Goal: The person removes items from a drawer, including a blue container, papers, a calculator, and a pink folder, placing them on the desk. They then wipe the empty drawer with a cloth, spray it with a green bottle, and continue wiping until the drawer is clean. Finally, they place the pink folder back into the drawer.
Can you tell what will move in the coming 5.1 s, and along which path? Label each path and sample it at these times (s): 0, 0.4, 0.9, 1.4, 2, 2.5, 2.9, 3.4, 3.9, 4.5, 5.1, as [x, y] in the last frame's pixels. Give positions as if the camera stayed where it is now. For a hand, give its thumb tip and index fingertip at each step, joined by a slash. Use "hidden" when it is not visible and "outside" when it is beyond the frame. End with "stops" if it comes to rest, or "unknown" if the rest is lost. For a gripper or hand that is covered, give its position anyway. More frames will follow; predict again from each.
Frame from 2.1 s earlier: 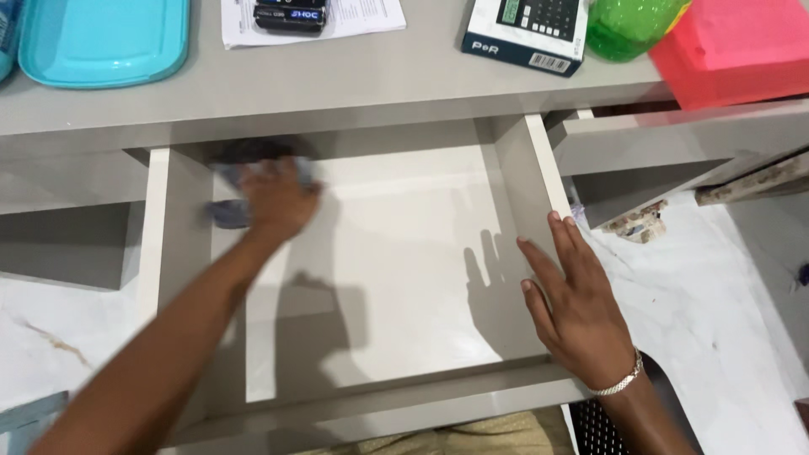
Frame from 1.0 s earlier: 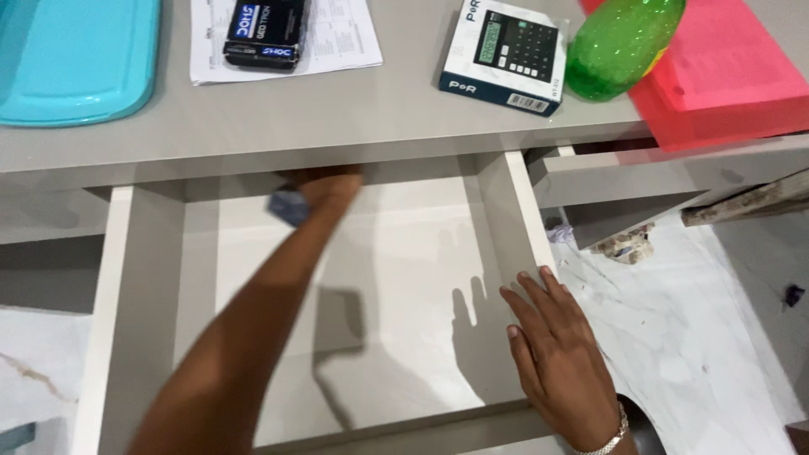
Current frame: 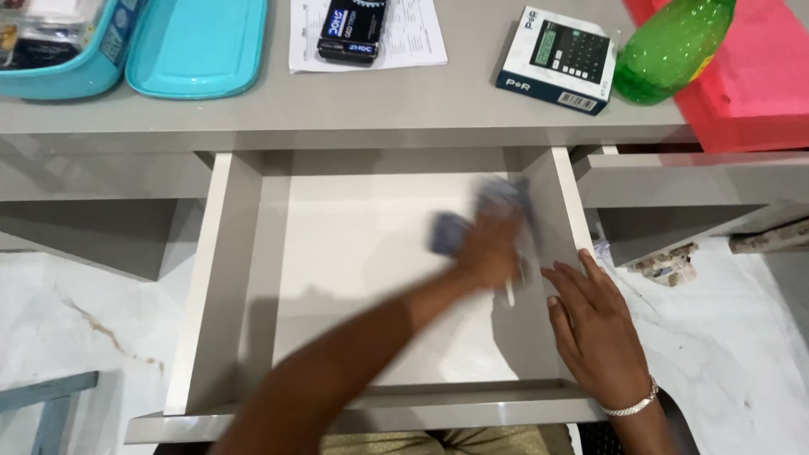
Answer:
gray striped cloth: [490, 221] [290, 211] [465, 275] [304, 331] [434, 341] [384, 226] [332, 295] [404, 290] [409, 291] [321, 216] [342, 293]
left hand: [498, 250]/[493, 204] [338, 232]/[320, 198] [458, 323]/[479, 285] [264, 370]/[277, 361] [444, 368]/[457, 362] [386, 238]/[396, 224] [343, 316]/[375, 272] [427, 296]/[454, 257] [430, 300]/[458, 257] [357, 207]/[353, 179] [359, 309]/[380, 286]
right hand: [553, 302]/[548, 271] [558, 302]/[552, 276] [554, 303]/[548, 281] [550, 306]/[545, 283] [543, 303]/[539, 280] [545, 305]/[539, 281] [535, 324]/[512, 307] outside outside [513, 309]/[518, 301] [511, 320]/[518, 309]

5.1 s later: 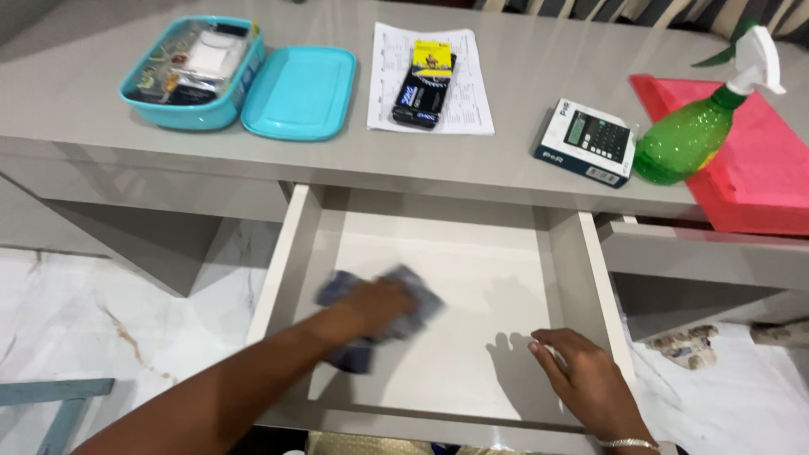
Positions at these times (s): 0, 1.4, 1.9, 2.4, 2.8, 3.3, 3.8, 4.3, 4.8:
gray striped cloth: [379, 313] [524, 307] [523, 282] [565, 257] [558, 289] [508, 275] [520, 288] [519, 300] [549, 308]
left hand: [393, 330]/[413, 311] [501, 320]/[490, 226] [513, 252]/[527, 223] [450, 241]/[451, 222] [542, 285]/[523, 215] [498, 253]/[461, 204] [523, 271]/[508, 270] [507, 253]/[524, 262] [501, 278]/[522, 285]
right hand: [533, 345]/[539, 338] [548, 296]/[526, 240] [577, 308]/[560, 244] [592, 247]/[595, 221] [608, 219]/[585, 212] [558, 268]/[557, 226] [578, 279]/[575, 220] [563, 298]/[566, 244] [622, 229]/[615, 210]

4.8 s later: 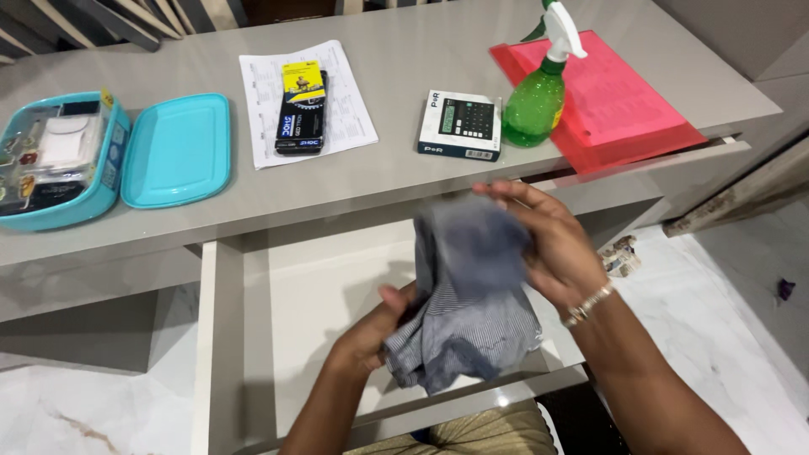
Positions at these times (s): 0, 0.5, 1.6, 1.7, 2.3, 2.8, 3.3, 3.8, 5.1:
gray striped cloth: [464, 297] [447, 317] [491, 253] [488, 262] [471, 291] [621, 257] [665, 264] outside [438, 268]
pink plastic folder: [603, 102] [603, 102] [603, 102] [603, 102] [603, 102] [603, 102] [618, 118] [691, 214] [357, 309]
left hand: [414, 283]/[443, 277] [443, 322]/[440, 286] [421, 282]/[429, 271] [417, 278]/[423, 268] [508, 236]/[480, 233] [570, 187]/[563, 188] [607, 173]/[593, 171] [639, 287]/[645, 245] [322, 393]/[297, 336]
right hand: [504, 211]/[496, 194] [472, 268]/[459, 248] [531, 225]/[505, 217] [532, 226]/[507, 218] [517, 286]/[535, 229] [682, 268]/[648, 242] [743, 283]/[704, 248] outside [442, 292]/[437, 254]

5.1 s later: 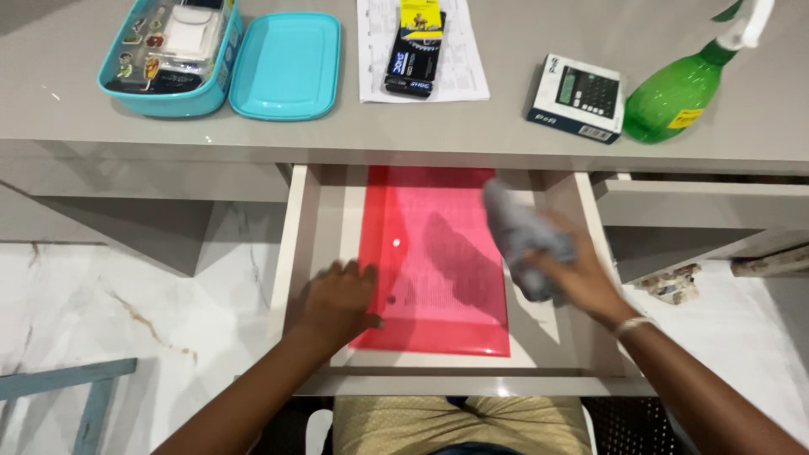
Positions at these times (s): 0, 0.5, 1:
gray striped cloth: [525, 240] [446, 264] [393, 196]
left hand: [381, 334]/[365, 275] [388, 353]/[391, 264] [396, 364]/[394, 273]
right hand: [526, 265]/[524, 226] [456, 306]/[440, 259] [391, 212]/[392, 184]

